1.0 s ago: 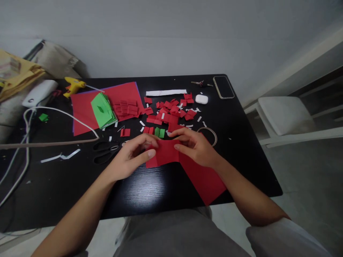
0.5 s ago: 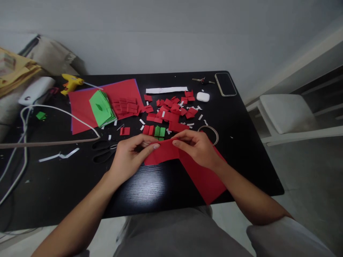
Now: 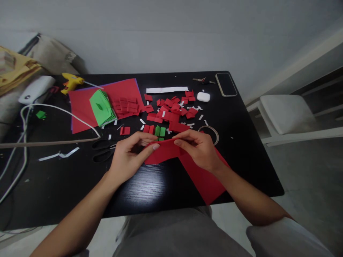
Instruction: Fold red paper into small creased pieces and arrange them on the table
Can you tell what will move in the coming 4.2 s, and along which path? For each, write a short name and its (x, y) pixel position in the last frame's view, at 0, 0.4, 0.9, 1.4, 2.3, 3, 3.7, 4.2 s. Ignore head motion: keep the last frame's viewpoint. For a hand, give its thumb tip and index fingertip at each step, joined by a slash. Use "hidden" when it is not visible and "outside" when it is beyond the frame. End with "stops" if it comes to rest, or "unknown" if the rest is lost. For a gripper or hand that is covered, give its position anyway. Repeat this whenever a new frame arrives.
creased red paper piece: (163, 151) (165, 150) (165, 152) (165, 156) (161, 160) (162, 158) (162, 161) (162, 163)
left hand: (158, 146)/(157, 140) (159, 146)/(157, 143) (159, 147)/(158, 145) (162, 149)/(161, 147) (160, 147)/(159, 149) (158, 145)/(158, 148) (160, 148)/(161, 152) (160, 149)/(163, 150)
right hand: (173, 141)/(172, 139) (171, 143)/(170, 141) (170, 144)/(168, 143) (168, 147)/(167, 145) (167, 147)/(167, 145) (170, 143)/(168, 145) (166, 148)/(165, 150) (166, 150)/(165, 151)

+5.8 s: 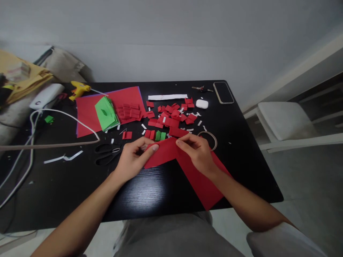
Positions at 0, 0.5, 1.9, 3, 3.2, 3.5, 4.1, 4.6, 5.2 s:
creased red paper piece: (161, 153) (166, 156) (171, 163) (173, 168) (172, 169) (172, 169) (172, 159) (166, 160) (165, 158)
left hand: (158, 147)/(156, 149) (160, 150)/(158, 151) (160, 153)/(161, 155) (162, 155)/(163, 155) (162, 155)/(161, 159) (162, 155)/(162, 158) (151, 148)/(151, 149) (157, 147)/(155, 151) (161, 149)/(159, 149)
right hand: (174, 142)/(175, 146) (170, 146)/(170, 146) (170, 151)/(168, 153) (168, 154)/(167, 156) (167, 155)/(167, 156) (167, 156)/(166, 156) (171, 146)/(172, 149) (168, 152)/(168, 153) (165, 156)/(167, 153)

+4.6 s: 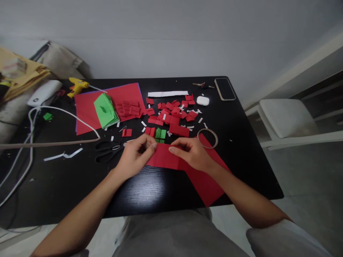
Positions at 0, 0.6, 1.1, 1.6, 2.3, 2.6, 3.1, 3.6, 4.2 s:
left hand: (157, 144)/(155, 149) (161, 147)/(159, 147) (162, 146)/(158, 146) (165, 152)/(160, 143) (162, 148)/(158, 137) (161, 147)/(154, 135) (163, 149)/(156, 135) (160, 147)/(162, 147) (155, 149)/(160, 150)
right hand: (168, 149)/(168, 150) (166, 154)/(167, 150) (169, 145)/(169, 147) (166, 155)/(167, 151) (166, 150)/(172, 155) (166, 154)/(165, 145) (170, 145)/(174, 142) (172, 145)/(173, 144) (169, 144)/(170, 143)

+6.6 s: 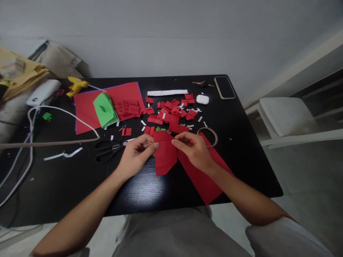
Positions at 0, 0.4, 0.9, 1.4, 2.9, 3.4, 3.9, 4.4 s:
creased red paper piece: (165, 153) (165, 152) (166, 141) (166, 133) (160, 134) (161, 134) (167, 135) (165, 146)
left hand: (161, 144)/(155, 149) (163, 145)/(156, 149) (155, 149)/(159, 145) (161, 153)/(158, 150) (165, 148)/(161, 144) (165, 149)/(159, 140) (165, 151)/(158, 139) (161, 145)/(155, 128)
right hand: (170, 141)/(173, 142) (167, 145)/(169, 145) (173, 150)/(171, 144) (169, 155)/(170, 150) (167, 148)/(172, 139) (167, 148)/(171, 138) (172, 139)/(175, 130) (169, 143)/(171, 132)

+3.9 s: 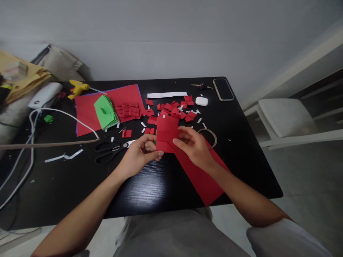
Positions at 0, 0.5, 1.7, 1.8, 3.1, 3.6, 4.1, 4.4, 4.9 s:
creased red paper piece: (167, 136) (165, 147) (165, 151) (164, 151) (164, 155) (163, 154) (163, 156) (163, 155) (165, 152)
left hand: (165, 152)/(158, 140) (161, 146)/(155, 129) (158, 146)/(162, 146) (158, 146)/(162, 146) (165, 150)/(163, 150) (164, 149)/(160, 153) (164, 150)/(163, 151) (164, 149)/(163, 151) (161, 147)/(156, 150)
right hand: (172, 140)/(175, 131) (169, 144)/(170, 133) (172, 143)/(169, 143) (172, 143)/(169, 143) (165, 149)/(167, 147) (167, 147)/(168, 146) (165, 150)/(166, 150) (165, 149)/(168, 148) (169, 145)/(171, 145)

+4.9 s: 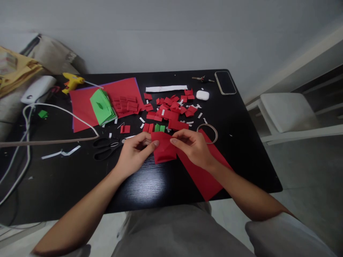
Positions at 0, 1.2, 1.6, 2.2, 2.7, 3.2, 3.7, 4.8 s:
creased red paper piece: (165, 148) (163, 130) (163, 130) (163, 134) (164, 133) (161, 135) (162, 130) (160, 136)
left hand: (161, 143)/(156, 146) (160, 146)/(156, 145) (161, 142)/(150, 141) (165, 146)/(150, 139) (163, 145)/(150, 138) (164, 145)/(149, 138) (161, 143)/(145, 134) (154, 138)/(152, 134)
right hand: (169, 141)/(171, 140) (168, 146)/(171, 143) (168, 143)/(178, 139) (165, 146)/(179, 140) (165, 144)/(180, 142) (165, 145)/(178, 142) (167, 141)/(182, 138) (171, 141)/(168, 134)

